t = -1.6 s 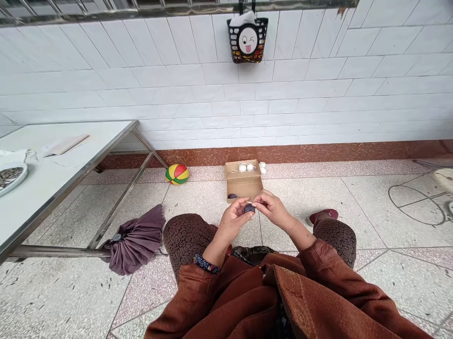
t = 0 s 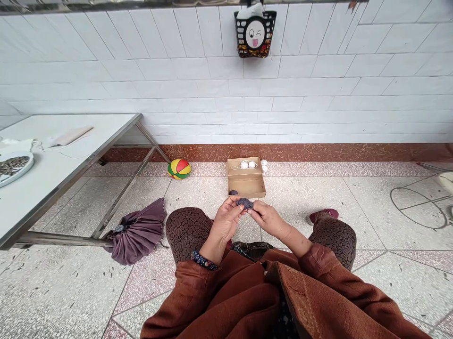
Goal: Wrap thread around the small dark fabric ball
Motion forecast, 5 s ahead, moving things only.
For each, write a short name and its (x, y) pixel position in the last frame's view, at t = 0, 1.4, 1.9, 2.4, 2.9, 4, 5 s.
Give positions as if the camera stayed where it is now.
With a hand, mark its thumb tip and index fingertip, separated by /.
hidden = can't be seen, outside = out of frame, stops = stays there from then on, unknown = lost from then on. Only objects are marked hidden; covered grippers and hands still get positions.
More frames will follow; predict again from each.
small dark fabric ball: (244, 203) (247, 206) (239, 202) (234, 200) (251, 211) (238, 201) (243, 202)
left hand: (245, 206)/(241, 200) (248, 209)/(242, 201) (245, 208)/(239, 201) (235, 204)/(230, 199) (251, 215)/(246, 206) (238, 203)/(237, 197) (244, 205)/(243, 198)
right hand: (248, 212)/(249, 217) (245, 197)/(245, 201) (243, 204)/(242, 207) (242, 213)/(242, 217) (249, 199)/(248, 203) (244, 211)/(244, 215) (248, 209)/(249, 214)

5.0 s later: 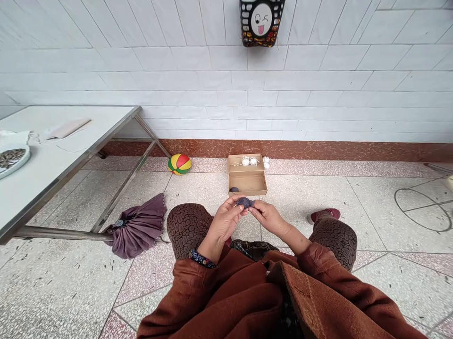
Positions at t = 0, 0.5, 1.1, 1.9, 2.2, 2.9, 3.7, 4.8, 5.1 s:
left hand: (245, 206)/(244, 198) (251, 213)/(247, 194) (245, 206)/(242, 198) (247, 208)/(247, 199) (249, 211)/(243, 198) (246, 209)/(245, 198) (250, 215)/(250, 202) (247, 211)/(247, 201) (245, 212)/(247, 200)
right hand: (249, 209)/(250, 214) (251, 202)/(249, 204) (250, 221)/(249, 223) (251, 213)/(252, 218) (253, 213)/(251, 215) (251, 215)/(250, 218) (252, 211)/(250, 215) (251, 217)/(250, 221) (254, 218)/(252, 220)

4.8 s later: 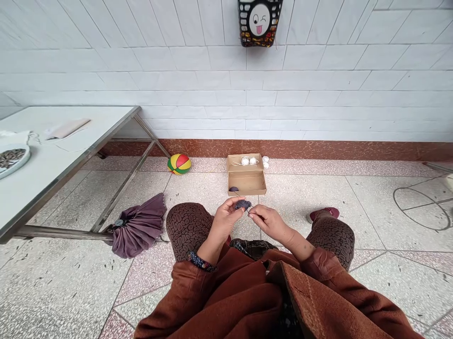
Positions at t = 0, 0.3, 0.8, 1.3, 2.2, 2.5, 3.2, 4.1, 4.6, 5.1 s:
small dark fabric ball: (242, 204) (241, 204) (246, 206) (246, 208) (247, 208) (253, 212) (247, 211) (243, 205) (254, 216) (237, 202)
left hand: (246, 209)/(245, 199) (243, 211)/(245, 199) (248, 212)/(249, 200) (248, 215)/(246, 193) (249, 214)/(246, 200) (253, 219)/(251, 205) (252, 218)/(249, 209) (246, 211)/(239, 204) (254, 223)/(250, 213) (240, 208)/(234, 201)
right hand: (250, 215)/(249, 219) (252, 216)/(251, 219) (251, 208)/(251, 213) (254, 212)/(253, 214) (252, 216)/(249, 218) (256, 204)/(253, 207) (253, 214)/(250, 217) (249, 225)/(247, 229) (258, 205)/(255, 208) (246, 227)/(244, 230)

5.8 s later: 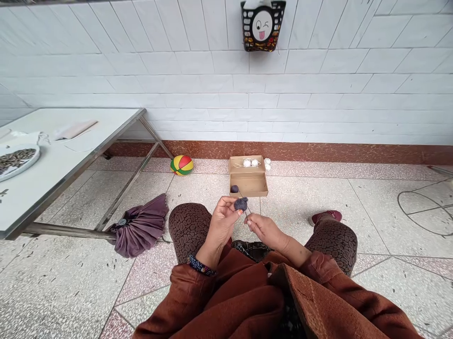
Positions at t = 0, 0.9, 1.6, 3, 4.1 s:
small dark fabric ball: (241, 203) (242, 204) (248, 210) (245, 211) (253, 217)
left hand: (243, 211)/(236, 203) (244, 212)/(238, 203) (249, 219)/(245, 209) (244, 218)/(245, 210) (254, 223)/(253, 211)
right hand: (248, 221)/(246, 226) (246, 228)/(245, 232) (249, 218)/(249, 222) (252, 217)/(248, 218) (255, 208)/(254, 211)

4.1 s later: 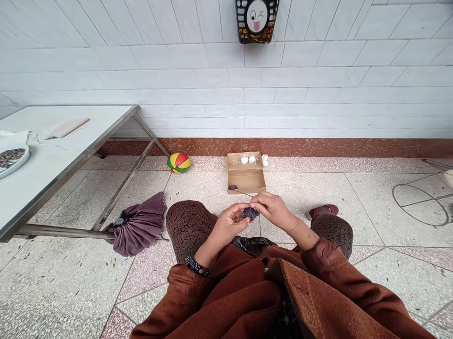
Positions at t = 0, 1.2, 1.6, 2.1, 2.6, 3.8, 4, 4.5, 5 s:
small dark fabric ball: (250, 213) (248, 210) (242, 206) (244, 209) (248, 213) (241, 205) (240, 204) (244, 208) (241, 206)
left hand: (252, 219)/(251, 206) (248, 216)/(243, 204) (247, 213)/(240, 205) (245, 215)/(241, 206) (251, 220)/(246, 210) (242, 210)/(236, 203) stops
right hand: (252, 204)/(251, 207) (250, 206)/(248, 211) (247, 219)/(245, 221) (249, 210)/(246, 215) (251, 207)/(247, 209) (244, 217)/(244, 222) (243, 222)/(243, 225) (248, 204)/(247, 209) (245, 215)/(241, 217)

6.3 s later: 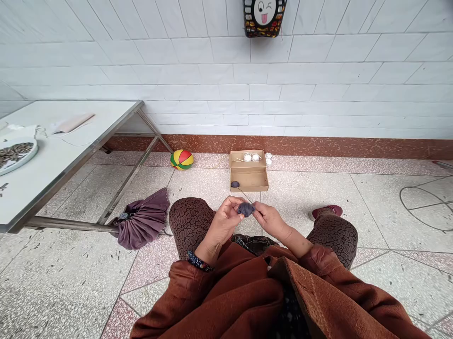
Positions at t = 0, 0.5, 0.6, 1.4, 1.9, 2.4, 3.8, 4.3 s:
left hand: (246, 216)/(241, 207) (245, 210)/(238, 198) (247, 214)/(242, 198) (244, 215)/(241, 204) (246, 216)/(245, 203) (250, 222)/(249, 207) (250, 220)/(247, 205) (249, 216)/(244, 205)
right hand: (251, 210)/(250, 214) (247, 220)/(247, 223) (251, 211)/(249, 214) (248, 220)/(247, 223) (249, 210)/(250, 216) (251, 213)/(250, 215) (255, 210)/(253, 214) (250, 222)/(248, 224)

